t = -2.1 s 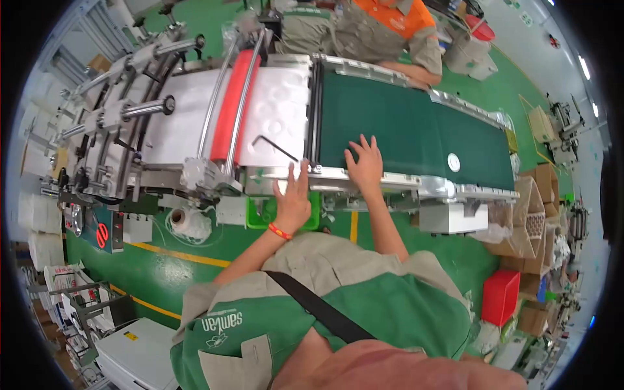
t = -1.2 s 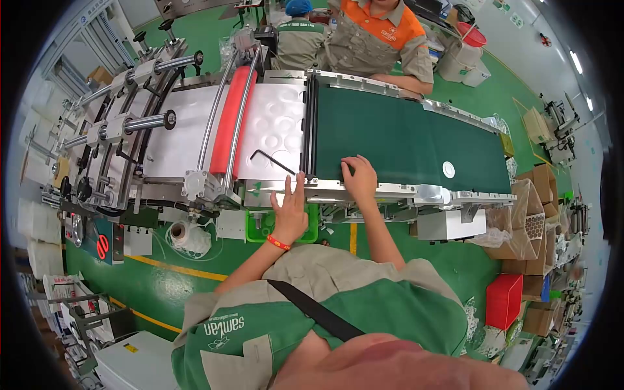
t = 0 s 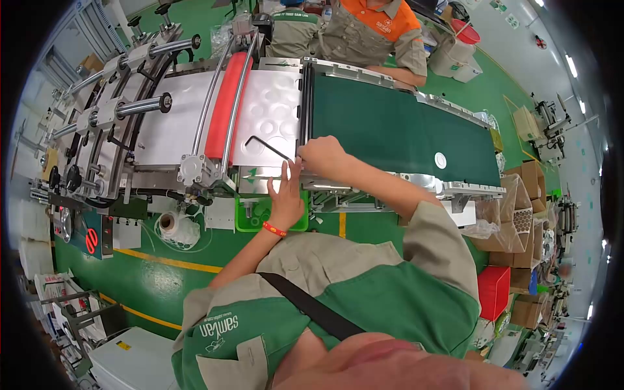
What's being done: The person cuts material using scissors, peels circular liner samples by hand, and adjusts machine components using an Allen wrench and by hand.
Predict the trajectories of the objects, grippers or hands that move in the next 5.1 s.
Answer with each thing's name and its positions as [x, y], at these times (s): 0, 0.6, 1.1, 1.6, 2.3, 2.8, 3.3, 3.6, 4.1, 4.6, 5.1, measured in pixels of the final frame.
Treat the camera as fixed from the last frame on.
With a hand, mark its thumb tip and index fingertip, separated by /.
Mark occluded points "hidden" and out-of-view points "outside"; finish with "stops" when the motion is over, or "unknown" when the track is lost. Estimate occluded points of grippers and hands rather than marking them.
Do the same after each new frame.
black Allen wrench: [268, 146] [268, 146] [268, 146] [268, 146] [268, 146] [268, 146] [268, 146] [268, 146] [275, 152] [280, 140] [277, 201]
left hand: [294, 198]/[293, 163] [295, 198]/[296, 164] [295, 198]/[295, 165] [296, 200]/[295, 168] [297, 200]/[293, 167] [297, 200]/[292, 165] [299, 176]/[295, 150] [300, 174]/[299, 150] [276, 155]/[279, 147] [279, 146]/[277, 142] [278, 206]/[284, 200]
right hand: [301, 165]/[309, 158] [302, 168]/[305, 161] [304, 174]/[305, 165] [303, 169]/[309, 165] [305, 167]/[303, 159] [304, 170]/[304, 160] [306, 170]/[304, 162] [309, 172]/[306, 163] [307, 167]/[305, 158] [305, 173]/[306, 164] [327, 60]/[330, 53]

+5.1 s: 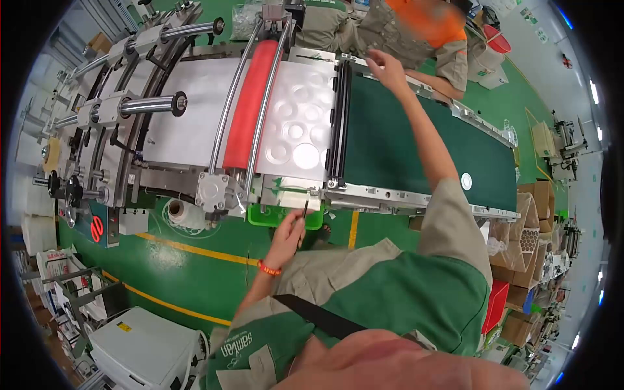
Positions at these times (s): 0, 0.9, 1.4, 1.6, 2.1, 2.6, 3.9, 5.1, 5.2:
black Allen wrench: [303, 216] [314, 231] [306, 240] [304, 251] [285, 221] [293, 217] hidden [321, 235] [320, 237]
left hand: [303, 222]/[309, 214] [317, 235]/[321, 224] [302, 241]/[288, 199] [309, 241]/[300, 204] [298, 232]/[278, 209] [301, 233]/[278, 208] [322, 238]/[326, 221] [331, 233]/[333, 228] [330, 235]/[332, 231]
right hand: [367, 60]/[370, 52] [345, 50]/[353, 51] [312, 250]/[294, 231] [307, 235]/[301, 236] [279, 196]/[284, 173] [295, 174]/[294, 165] [272, 270]/[250, 250] [325, 222]/[323, 215] [321, 225]/[318, 217]

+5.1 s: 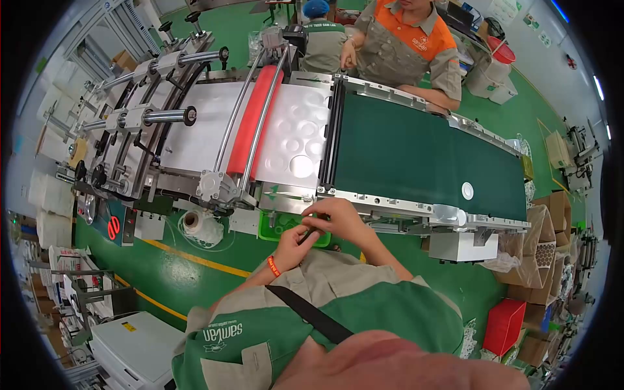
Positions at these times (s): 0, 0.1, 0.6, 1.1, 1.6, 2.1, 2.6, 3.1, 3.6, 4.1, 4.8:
black Allen wrench: [307, 234] [307, 237] [306, 240] [309, 239] [308, 244] [315, 235] [318, 237] [323, 237] [303, 234] [308, 225] [327, 227]
left hand: [317, 234]/[320, 229] [317, 236]/[320, 233] [306, 222]/[316, 245] [301, 219]/[319, 243] [305, 224]/[318, 244] [307, 242]/[314, 253] [314, 238]/[322, 249] [313, 241]/[321, 251] [295, 237]/[306, 245] [303, 230]/[312, 237] [323, 239]/[336, 238]
right hand: [309, 221]/[309, 215] [306, 224]/[305, 217] [306, 222]/[301, 215] [305, 219]/[300, 209] [304, 220]/[301, 214] [301, 233]/[296, 227] [365, 253]/[353, 232] [395, 297]/[412, 307] [316, 116]/[307, 113] [298, 186]/[294, 183] [336, 226]/[333, 218]

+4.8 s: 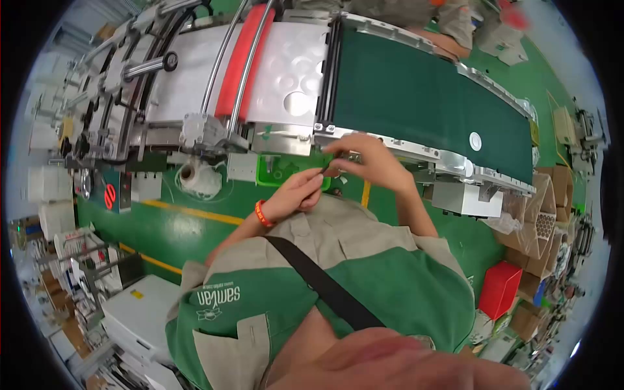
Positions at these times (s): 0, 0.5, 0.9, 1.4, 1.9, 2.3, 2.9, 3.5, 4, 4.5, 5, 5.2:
black Allen wrench: [326, 168] [299, 169] [302, 168] [323, 174] [326, 178] [312, 182] [258, 178] [287, 177] [289, 174] [286, 175] [284, 176] [277, 186]
left hand: [321, 181]/[336, 180] [299, 182]/[311, 184] [301, 178]/[314, 183] [322, 184]/[332, 191] [323, 186]/[333, 193] [311, 190]/[321, 195] [260, 190]/[274, 189] [285, 188]/[298, 191] [290, 183]/[302, 185] [287, 181]/[299, 182] [285, 182]/[298, 184] [281, 189]/[293, 189]
right hand: [336, 166]/[333, 157] [308, 134]/[305, 127] [325, 128]/[327, 122] [319, 129]/[331, 125] [323, 132]/[333, 121] [316, 109]/[324, 111] [300, 7]/[294, 19] [274, 40]/[269, 54] [339, 12]/[337, 2] [333, 8]/[346, 8] [335, 9]/[347, 9] [343, 9]/[341, 5]

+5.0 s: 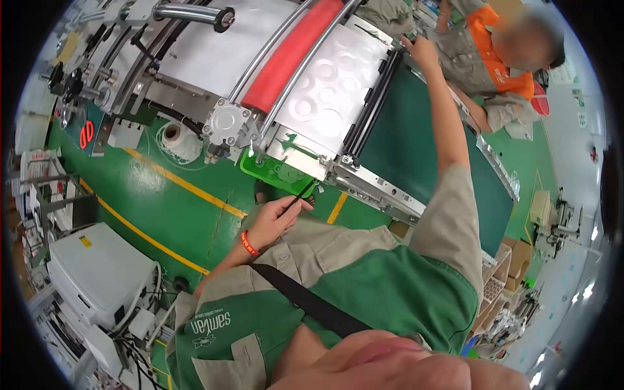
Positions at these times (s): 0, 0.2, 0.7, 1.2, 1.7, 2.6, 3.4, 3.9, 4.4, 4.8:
black Allen wrench: [297, 198] [287, 205] [274, 203] [298, 222] hidden hidden hidden hidden hidden hidden
orange-handled scissors: [87, 130] [87, 130] [87, 130] [87, 130] [87, 130] [91, 133] [93, 109] [71, 145] [52, 139] [86, 121]
white circular liner sample: hidden hidden hidden hidden hidden hidden hidden hidden [70, 142] [82, 127]
left hand: [298, 206]/[308, 210] [291, 211]/[301, 212] [272, 215]/[283, 217] [300, 230]/[304, 228] [179, 237]/[172, 226] [54, 205]/[53, 200] [42, 217]/[42, 224] [25, 197]/[26, 196] [45, 147]/[41, 148] unknown
right hand: [402, 39]/[412, 44] [409, 43]/[410, 38] [396, 37]/[403, 32] [460, 199]/[457, 196] [186, 236]/[171, 220] [89, 144]/[89, 131] [93, 122]/[93, 110] [72, 143]/[75, 139] [49, 143]/[51, 138] [85, 126]/[87, 121]

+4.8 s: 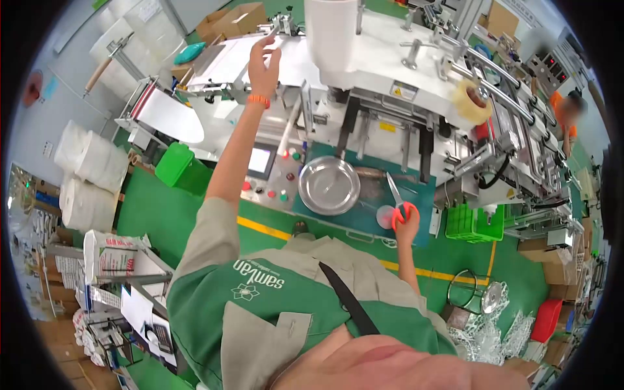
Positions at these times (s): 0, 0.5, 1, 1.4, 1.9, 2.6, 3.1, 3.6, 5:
orange-handled scissors: [402, 208] [312, 149] [277, 103] [271, 89] [267, 90] [276, 73] [387, 185] [415, 200] [420, 188]
white circular liner sample: [386, 216] [386, 216] [386, 216] [386, 216] [386, 216] [386, 216] [386, 216] [386, 216] [403, 173]
wide white tape roll: [331, 35] [360, 40] [358, 39] [355, 35] [355, 36] [349, 36] hidden hidden hidden
small piece of white tape: hidden hidden hidden hidden hidden [257, 60] [234, 144] [369, 215] [442, 171]
left hand: [282, 54]/[280, 46] [290, 29]/[297, 32] [269, 52]/[269, 49] [261, 59]/[254, 45] [260, 60]/[253, 49] [249, 58]/[250, 47] [237, 138]/[248, 133] [371, 212]/[373, 205] [396, 165]/[401, 159]
right hand: [399, 213]/[408, 207] [313, 145]/[300, 147] [277, 101]/[267, 111] [270, 85]/[261, 96] [265, 88]/[258, 98] [270, 65]/[280, 93] [383, 190]/[388, 177] [399, 213]/[404, 210] [388, 195]/[449, 168]

